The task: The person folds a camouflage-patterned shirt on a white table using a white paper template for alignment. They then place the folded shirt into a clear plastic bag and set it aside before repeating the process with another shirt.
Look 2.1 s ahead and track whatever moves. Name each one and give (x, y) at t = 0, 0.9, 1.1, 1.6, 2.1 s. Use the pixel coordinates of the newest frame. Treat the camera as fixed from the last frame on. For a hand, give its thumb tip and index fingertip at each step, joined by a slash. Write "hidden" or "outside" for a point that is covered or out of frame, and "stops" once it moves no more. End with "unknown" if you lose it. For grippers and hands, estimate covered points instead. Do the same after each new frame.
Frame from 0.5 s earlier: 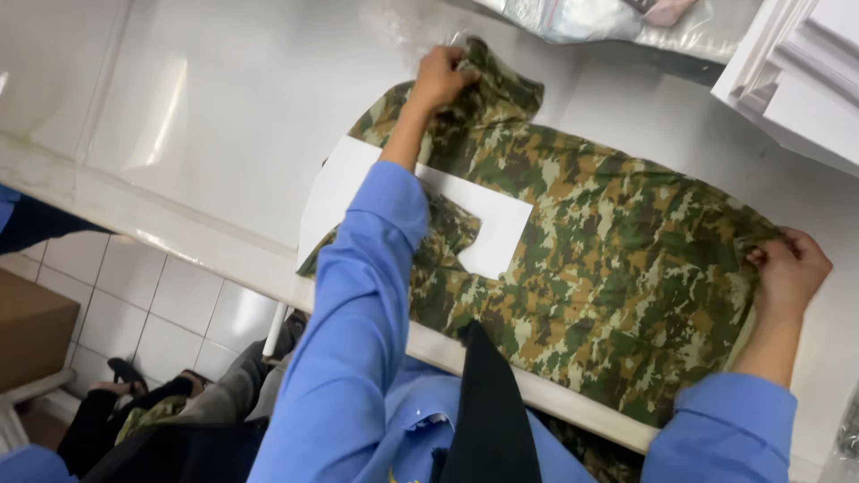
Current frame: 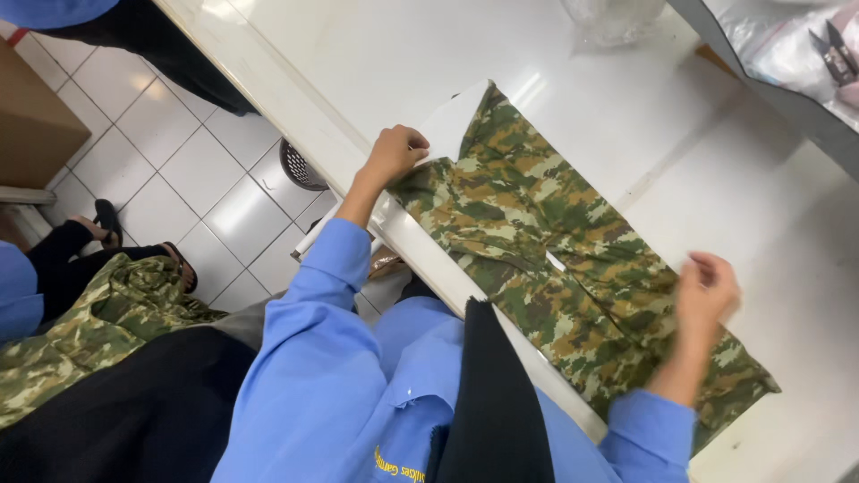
camouflage-patterned shirt: (570, 275) (557, 261) (562, 257) (559, 247) (553, 243)
left hand: (435, 158)/(435, 154) (469, 158)/(467, 159) (461, 153)/(461, 161) stops
right hand: (695, 275)/(693, 264) (448, 198)/(462, 169) (448, 197)/(463, 166) (615, 3)/outside (616, 38)/(610, 39)

